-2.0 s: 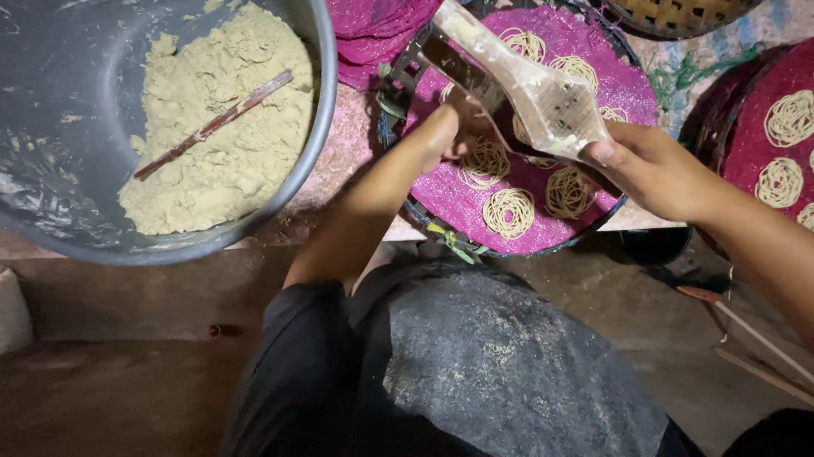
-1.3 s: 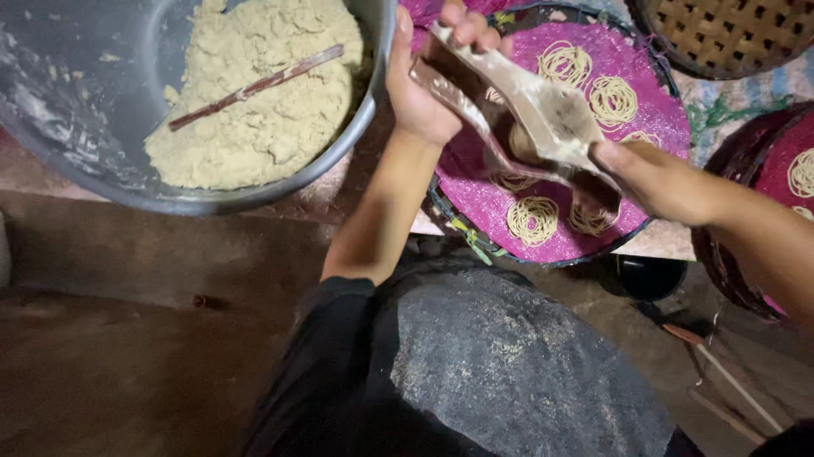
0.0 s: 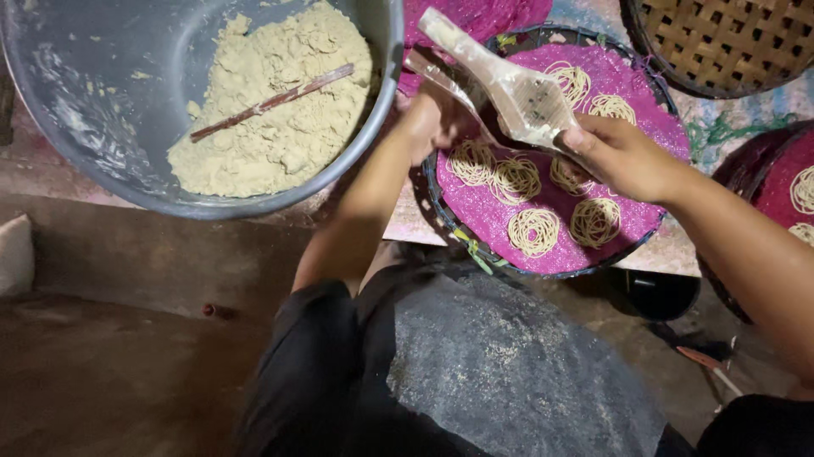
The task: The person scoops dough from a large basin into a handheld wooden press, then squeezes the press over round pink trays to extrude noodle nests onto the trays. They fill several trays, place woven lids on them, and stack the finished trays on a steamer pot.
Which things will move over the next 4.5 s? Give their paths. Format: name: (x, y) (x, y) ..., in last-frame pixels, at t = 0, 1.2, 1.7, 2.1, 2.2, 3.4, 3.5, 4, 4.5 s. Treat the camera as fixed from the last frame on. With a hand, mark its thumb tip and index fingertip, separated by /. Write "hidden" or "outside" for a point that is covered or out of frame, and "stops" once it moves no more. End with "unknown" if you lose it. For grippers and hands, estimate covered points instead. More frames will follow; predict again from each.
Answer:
wooden noodle press: (519, 104) (649, 142) (597, 150) (523, 150) (507, 136) (499, 116) (501, 117) (649, 124) (758, 263)
left hand: (438, 68)/(471, 89) (376, 148)/(386, 100) (437, 171)/(401, 136) (391, 63)/(438, 78) (379, 59)/(417, 79) (427, 76)/(458, 90) (433, 102)/(463, 112) (418, 166)/(430, 144) (437, 16)/outside
right hand: (570, 134)/(558, 148) (700, 207)/(613, 203) (660, 195)/(601, 210) (580, 165)/(569, 211) (560, 156)/(566, 189) (545, 141)/(550, 162) (547, 142)/(552, 160) (661, 191)/(618, 183) (739, 322)/(714, 265)

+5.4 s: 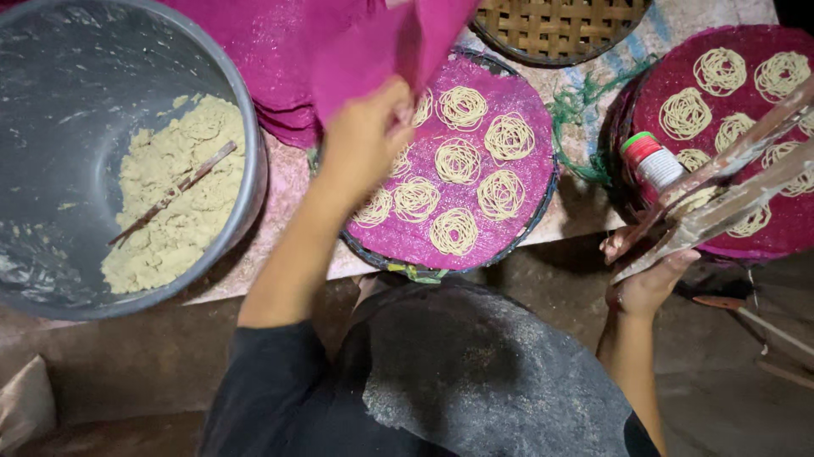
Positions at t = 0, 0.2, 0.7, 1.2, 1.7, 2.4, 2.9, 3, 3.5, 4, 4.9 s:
wooden noodle press: (712, 201) (712, 188) (601, 131) (419, 158) (412, 149) (423, 140) (412, 104) (355, 156) (124, 381) (9, 210) (2, 209)
round pink mesh sheet: (382, 51) (456, 118) (454, 152) (463, 151) stops
left hand: (407, 126)/(398, 121) (444, 224)/(448, 205) (403, 250)/(401, 209) (280, 130)/(323, 137) (277, 123)/(319, 134) (336, 118)/(389, 121) (364, 193)/(351, 152) (349, 204)/(332, 181) (171, 324)/(202, 308) (59, 272)/(89, 254) (42, 224)/outside
right hand: (701, 260)/(643, 217) (709, 251)/(651, 207) (630, 194)/(573, 195) (474, 157)/(499, 181) (456, 156)/(477, 147) (471, 148)/(495, 163) (455, 141)/(462, 131) (414, 191)/(416, 157) (75, 387)/(126, 357) (23, 120)/outside (232, 203)/(205, 192)

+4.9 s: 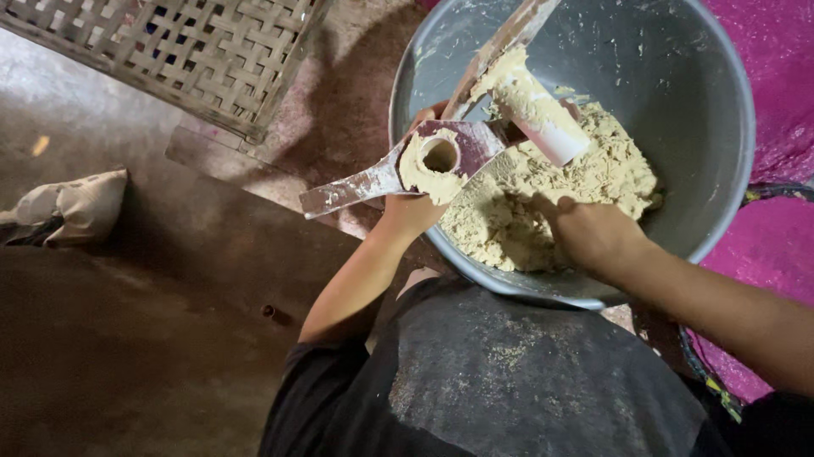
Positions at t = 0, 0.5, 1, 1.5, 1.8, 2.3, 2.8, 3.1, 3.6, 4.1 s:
wooden noodle press: (452, 140) (446, 123) (484, 127) (472, 120) (490, 102) (465, 88) (493, 119) (513, 128) (493, 79) (499, 67)
thin brown wooden spatula: (541, 203) (588, 254) (613, 146) (615, 164) (592, 134) (655, 108) (639, 157) (557, 156) (549, 127) (553, 162)
left hand: (464, 170)/(448, 120) (457, 147)/(437, 96) (496, 162)/(486, 110) (469, 135)/(464, 100) (489, 133)/(497, 62) (473, 117)/(469, 71) (503, 160)/(500, 99) (522, 156)/(533, 95) (492, 113)/(488, 56) (500, 84)/(500, 16)
right hand: (566, 228)/(534, 197) (620, 276)/(599, 260) (658, 166)/(651, 135) (705, 181)/(679, 170) (656, 146)/(659, 120) (736, 139)/(724, 123) (687, 172)/(649, 150) (610, 182)/(602, 158) (573, 180)/(563, 136) (560, 188)/(554, 149)

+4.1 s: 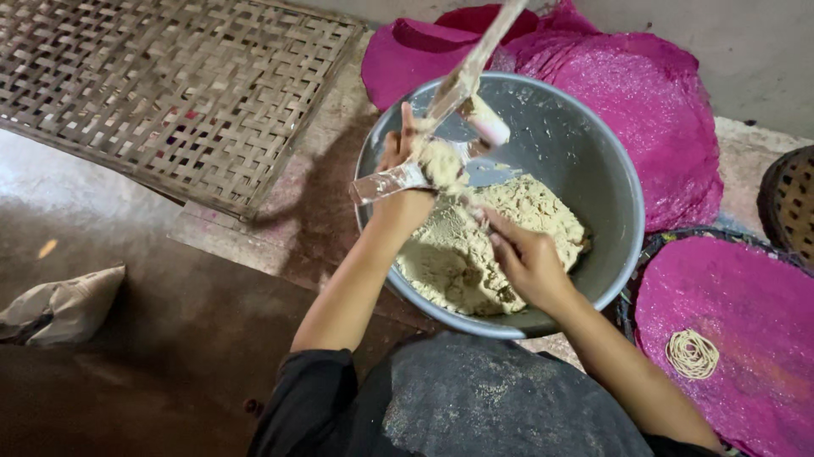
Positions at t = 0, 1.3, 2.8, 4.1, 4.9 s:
wooden noodle press: (436, 155) (453, 195) (385, 157) (417, 202) (400, 177)
thin brown wooden spatula: (483, 218) (512, 197) (565, 211) (535, 202) (527, 229)
left hand: (440, 167)/(430, 121) (451, 213)/(449, 157) (374, 203)/(389, 189) (430, 224)/(415, 183) (417, 226)/(420, 202)
right hand: (496, 240)/(486, 210) (558, 216)/(547, 193) (583, 223)/(559, 200) (565, 213)/(546, 227) (504, 221)/(521, 167)

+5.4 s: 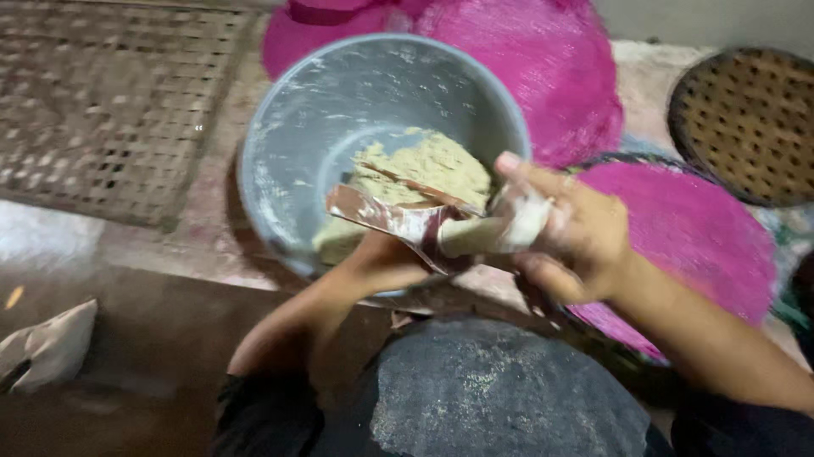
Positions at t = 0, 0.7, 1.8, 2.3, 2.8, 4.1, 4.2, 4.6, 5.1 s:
wooden noodle press: (445, 228) (713, 281) (708, 311) (680, 269) (676, 259) (776, 269) (778, 275) (783, 281) (698, 228)
round pink mesh sheet: (674, 254) (665, 270) (703, 242) (703, 242) (703, 242) (703, 242) (703, 242) (682, 251) (666, 257)
dark-rimmed round woven tray with pink liners: (668, 258) (652, 268) (701, 241) (701, 241) (701, 241) (701, 241) (701, 241) (678, 252) (661, 259)
left hand: (431, 227)/(455, 201) (620, 246)/(619, 199) (617, 203)/(689, 185) (593, 169)/(625, 172) (591, 159)/(615, 172) (614, 284)/(634, 264) (616, 285)/(624, 273) (582, 265)/(590, 253) (592, 126)/(645, 135)
right hand: (528, 245)/(543, 201) (717, 383)/(691, 317) (795, 363)/(687, 375) (735, 329)/(717, 362) (728, 309)/(721, 355) outside/(762, 298) outside/(760, 310) outside/(740, 311) (754, 256)/(701, 291)

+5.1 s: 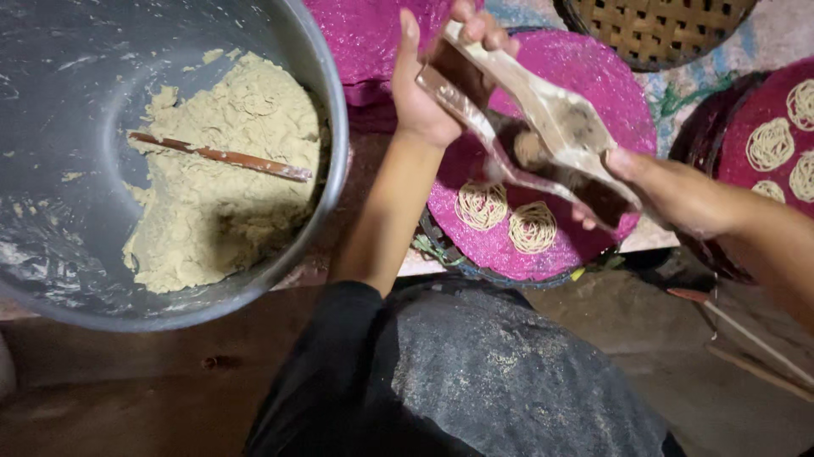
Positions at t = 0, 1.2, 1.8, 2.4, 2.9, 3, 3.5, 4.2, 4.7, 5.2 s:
wooden noodle press: (549, 133) (524, 78) (569, 80) (556, 51) (564, 41) (578, 24) outside (567, 121) (571, 103) (580, 102)
left hand: (396, 9)/(464, 15) outside (429, 50)/(467, 26) outside outside outside outside/(525, 23) (455, 5)/(492, 40) outside/(493, 34) (474, 8)/(517, 25)
right hand: (612, 154)/(569, 194) (579, 106)/(573, 145) (619, 107)/(583, 155) (609, 73)/(595, 128) (615, 54)/(613, 113) (628, 43)/(623, 79) (628, 37)/(615, 76) (620, 146)/(616, 172) (615, 134)/(612, 148) (633, 134)/(624, 146)

